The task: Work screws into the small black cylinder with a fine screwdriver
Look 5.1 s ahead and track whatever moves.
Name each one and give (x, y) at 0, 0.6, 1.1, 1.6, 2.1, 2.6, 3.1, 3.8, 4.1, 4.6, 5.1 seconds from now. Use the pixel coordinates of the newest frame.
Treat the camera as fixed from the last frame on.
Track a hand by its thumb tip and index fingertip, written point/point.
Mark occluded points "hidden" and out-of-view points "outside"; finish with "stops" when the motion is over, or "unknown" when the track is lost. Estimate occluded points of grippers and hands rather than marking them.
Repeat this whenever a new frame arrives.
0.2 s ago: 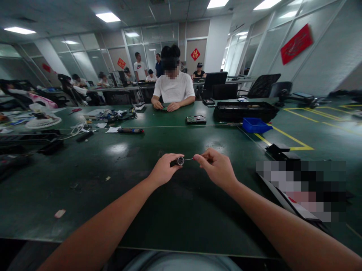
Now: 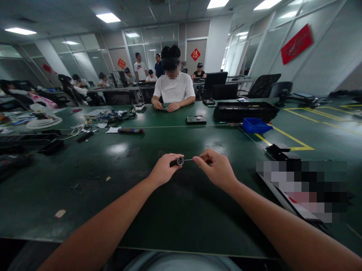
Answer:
right hand: (194, 158)/(200, 163) (198, 156)/(193, 155) (199, 153)/(197, 154) (204, 146)/(202, 153) (203, 148)/(200, 151) (201, 151)/(199, 152) (194, 158)/(200, 162) (197, 156)/(194, 160) (198, 159)/(192, 155) (202, 150)/(199, 153) (207, 146)/(205, 150)

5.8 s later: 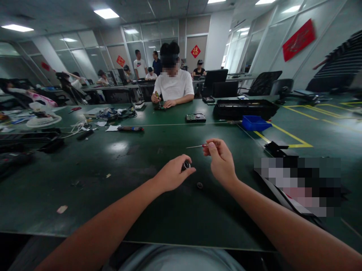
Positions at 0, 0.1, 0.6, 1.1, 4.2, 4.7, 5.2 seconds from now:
small black cylinder with silver rim: (186, 166) (193, 174) (195, 179) (154, 142) hidden hidden (49, 159)
fine red-handled screwdriver: (203, 146) (203, 146) (202, 148) (200, 149) (197, 153) stops
left hand: (194, 170)/(192, 164) (198, 178)/(198, 172) (199, 185)/(198, 179) (164, 140)/(162, 141) unknown
right hand: (210, 143)/(207, 142) (210, 143)/(207, 143) (208, 145)/(204, 144) (205, 145)/(202, 146) (201, 147)/(198, 150) stops

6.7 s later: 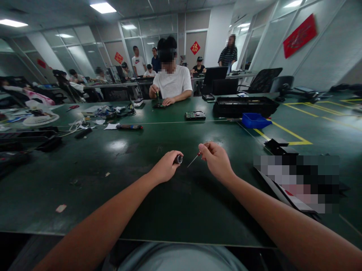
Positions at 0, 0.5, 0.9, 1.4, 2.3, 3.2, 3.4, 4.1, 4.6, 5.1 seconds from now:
left hand: (179, 164)/(184, 157) (179, 160)/(183, 152) (179, 159)/(182, 149) (180, 160)/(182, 150) (181, 160)/(182, 150) (182, 162)/(185, 152) stops
right hand: (200, 144)/(200, 152) (199, 145)/(197, 145) (200, 146)/(197, 146) (197, 148)/(197, 152) (199, 147)/(197, 147) (203, 142)/(200, 146) (203, 143)/(200, 146) (196, 147)/(203, 157) (196, 152)/(195, 152) (201, 146)/(194, 148)

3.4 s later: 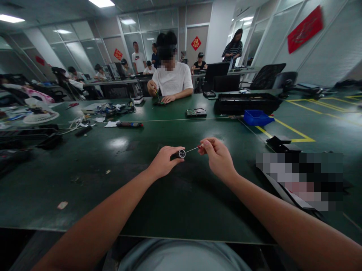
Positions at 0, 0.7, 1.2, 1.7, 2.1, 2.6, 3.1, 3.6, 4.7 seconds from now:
small round end cap: (182, 154) (182, 154) (181, 154) (181, 155) (181, 154) (180, 154) (182, 155) (182, 155) (189, 162)
left hand: (183, 159)/(185, 149) (183, 160)/(185, 150) (182, 160)/(184, 149) (182, 161)/(185, 151) (182, 160)/(184, 149) (181, 159)/(183, 149) (182, 160)/(186, 149) (182, 160)/(186, 150) (179, 153)/(179, 144)
right hand: (204, 140)/(200, 143) (197, 145)/(205, 154) (196, 150)/(196, 149) (202, 143)/(195, 145) (201, 146)/(194, 151) (200, 147)/(195, 149) (205, 138)/(203, 144) (208, 138)/(205, 142) (201, 144)/(199, 145)

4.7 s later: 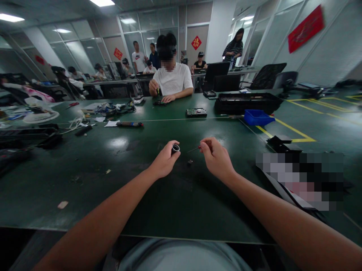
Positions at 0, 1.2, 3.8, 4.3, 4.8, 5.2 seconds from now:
small black cylinder with silver rim: (175, 148) (184, 161) hidden hidden (67, 153) (122, 142)
left hand: (180, 153)/(180, 144) (191, 161)/(191, 163) unknown

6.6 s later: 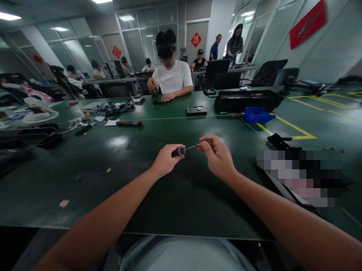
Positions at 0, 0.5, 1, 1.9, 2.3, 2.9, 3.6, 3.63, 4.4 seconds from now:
small black cylinder with silver rim: (178, 152) (179, 150) (179, 152) (180, 152) (180, 151) (179, 152) (180, 153) (180, 154) (174, 145)
small round end cap: (182, 151) (182, 150) (183, 151) (183, 151) (183, 150) (183, 151) (184, 153) (184, 154) (190, 174)
left hand: (183, 156)/(185, 147) (183, 155)/(185, 145) (184, 157)/(186, 146) (185, 156)/(187, 145) (184, 156)/(186, 145) (183, 155)/(187, 145) (184, 158)/(187, 149) (183, 158)/(187, 149) (180, 147)/(180, 143)
right hand: (203, 142)/(200, 140) (203, 141)/(201, 142) (195, 148)/(199, 150) (200, 146)/(195, 149) (202, 144)/(196, 146) (208, 135)/(203, 140) stops

